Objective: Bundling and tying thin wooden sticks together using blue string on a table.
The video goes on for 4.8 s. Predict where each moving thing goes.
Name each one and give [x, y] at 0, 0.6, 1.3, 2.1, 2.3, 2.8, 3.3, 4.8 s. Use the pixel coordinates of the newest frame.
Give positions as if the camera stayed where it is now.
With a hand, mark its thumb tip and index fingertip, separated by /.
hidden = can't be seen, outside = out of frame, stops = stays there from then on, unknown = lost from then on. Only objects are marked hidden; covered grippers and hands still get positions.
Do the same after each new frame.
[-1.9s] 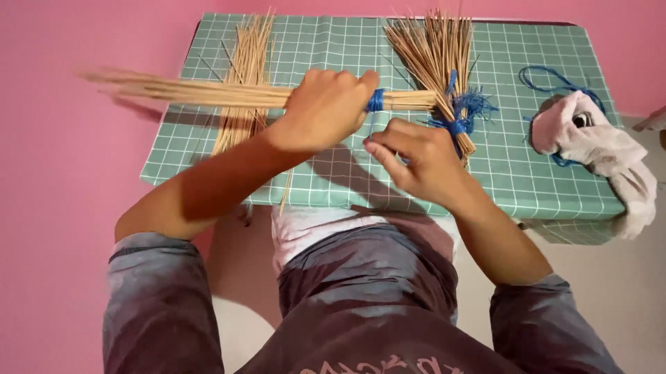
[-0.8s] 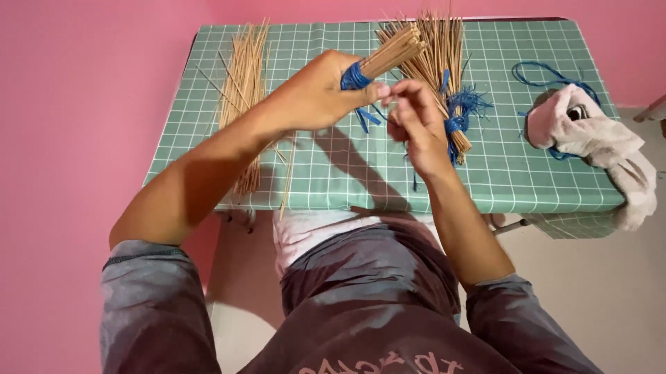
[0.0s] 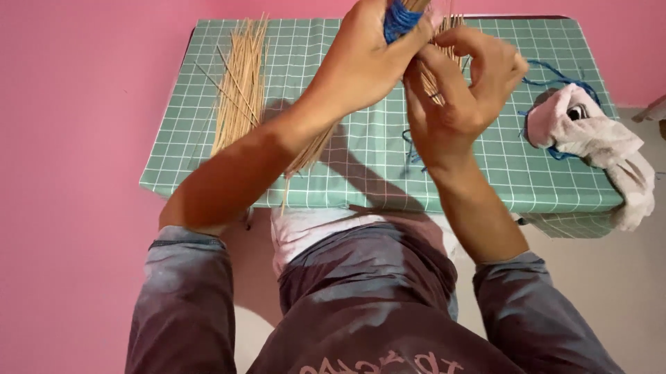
stick bundle tied with blue string: [380, 52] [342, 71] [350, 65] [339, 70] [337, 69] [356, 72] [367, 77] [347, 71]
left hand: [441, 10]/outside outside [387, 38]/[385, 21] [367, 23]/[367, 26] [362, 24]/[363, 17] [382, 64]/[385, 40] [385, 84]/[391, 56] outside/[355, 17]
right hand: [401, 55]/[419, 45] outside/[428, 2] [415, 21]/[401, 25] [401, 57]/[424, 24] [399, 79]/[401, 74] [401, 57]/[400, 40] [399, 37]/[402, 26] [411, 28]/[406, 21]

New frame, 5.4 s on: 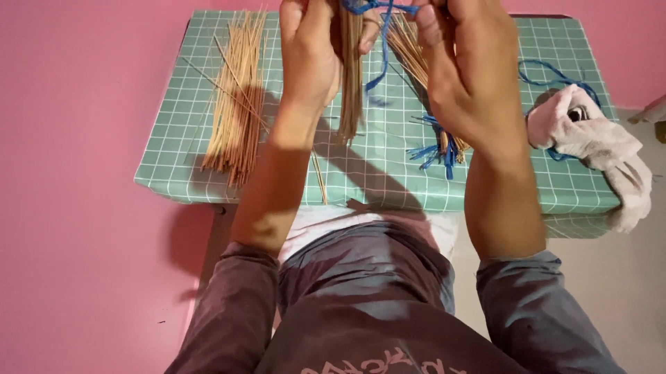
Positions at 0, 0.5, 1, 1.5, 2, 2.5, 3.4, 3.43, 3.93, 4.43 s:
stick bundle tied with blue string: [352, 57] [350, 49] [351, 28] [391, 79] [426, 73] [420, 74] [471, 80] [472, 79] [476, 87] [476, 87]
left hand: outside/[359, 6] outside outside [449, 95]/[481, 61] [400, 67]/[399, 24] [283, 153]/[272, 133] [313, 179]/[311, 167] stops
right hand: [423, 10]/[420, 5] [444, 3]/[420, 8] [442, 30]/[429, 39] [517, 108]/[455, 117] [428, 121]/[426, 108] [446, 120]/[462, 107] [467, 121]/[488, 117] [469, 119]/[491, 114] [570, 130]/[595, 117] [593, 162]/[612, 151]

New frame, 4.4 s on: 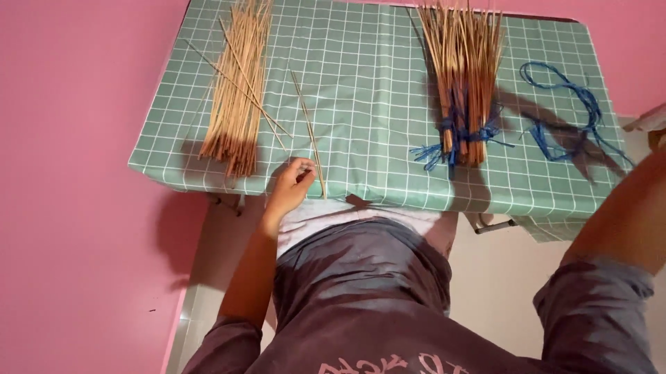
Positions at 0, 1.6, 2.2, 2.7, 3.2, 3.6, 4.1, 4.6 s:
single thin stick: [311, 135] [311, 135] [312, 127] [334, 121] [337, 114] [338, 90] hidden hidden
handful of thin sticks: hidden hidden hidden [240, 72] [222, 65] [263, 62] [318, 64] [357, 54]
left hand: [313, 173]/[314, 165] [293, 124]/[282, 124] [256, 112]/[246, 104] [241, 103]/[234, 99] [222, 83]/[221, 85] [269, 79]/[282, 87] [333, 89]/[336, 93] [362, 95]/[363, 89]
right hand: [590, 169]/[609, 160] [644, 207]/[658, 189] [314, 157]/[319, 156] [332, 148]/[332, 153] [337, 143]/[334, 149] [335, 123]/[327, 116] [360, 110]/[360, 94] [332, 42]/[346, 72]

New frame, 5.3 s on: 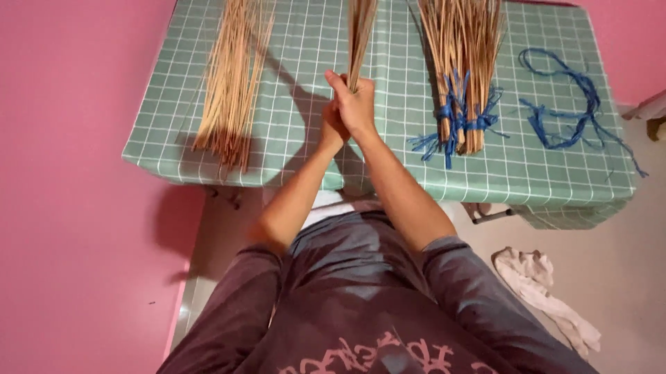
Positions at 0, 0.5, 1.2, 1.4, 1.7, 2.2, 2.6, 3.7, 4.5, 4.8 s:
handful of thin sticks: [356, 62] [361, 66] [336, 76] [337, 81] [347, 84] [327, 89] [333, 86] stops
left hand: [355, 109]/[350, 95] [360, 127]/[354, 115] [336, 119]/[340, 127] [342, 124]/[344, 125] [346, 129]/[350, 130] [342, 128]/[347, 130] [340, 132]/[344, 122] stops
right hand: [328, 71]/[334, 96] [338, 76]/[337, 100] [352, 120]/[344, 122] [356, 125]/[349, 123] [352, 127]/[348, 125] [384, 119]/[378, 122] [348, 126]/[344, 123] stops

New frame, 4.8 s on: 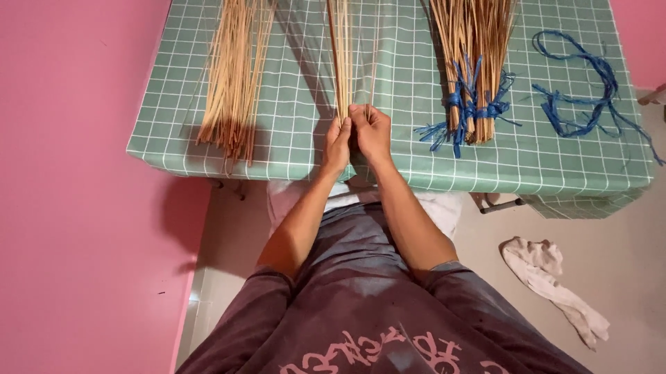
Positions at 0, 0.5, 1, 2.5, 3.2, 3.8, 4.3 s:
handful of thin sticks: [342, 75] [343, 73] [348, 72] [352, 72] [367, 55] [365, 54] [372, 54]
left hand: [347, 120]/[352, 109] [349, 120]/[353, 115] [347, 118]/[355, 118] [354, 120]/[356, 124] [359, 94]/[367, 99] [355, 96]/[361, 97] [357, 97]/[360, 96]
right hand: [355, 108]/[349, 110] [378, 96]/[365, 106] [360, 103]/[356, 113] [388, 95]/[381, 101] [371, 80]/[369, 91] [402, 67]/[392, 80] [371, 82]/[369, 85]

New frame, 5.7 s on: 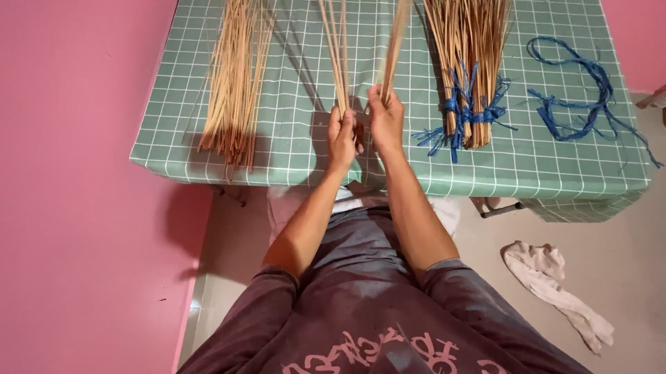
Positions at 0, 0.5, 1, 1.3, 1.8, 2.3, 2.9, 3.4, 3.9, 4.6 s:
handful of thin sticks: [387, 68] [408, 70] [387, 63] [376, 62] [405, 50] [419, 66] [412, 64] [385, 72] [374, 60] [377, 63]
left hand: [347, 111]/[354, 115] [346, 111]/[353, 116] [351, 114]/[358, 118] [350, 113]/[356, 118] [329, 110]/[337, 115] [331, 109]/[339, 114] [334, 110]/[342, 114] [346, 98]/[354, 86] [365, 88]/[379, 96] [376, 97]/[386, 100]
right hand: [371, 88]/[369, 89] [394, 82]/[387, 88] [371, 91]/[364, 99] [362, 96]/[359, 101] [390, 69]/[385, 71] [392, 91]/[388, 123] [381, 97]/[376, 105] [369, 109]/[368, 123] [356, 120]/[358, 125] [367, 114]/[364, 113]

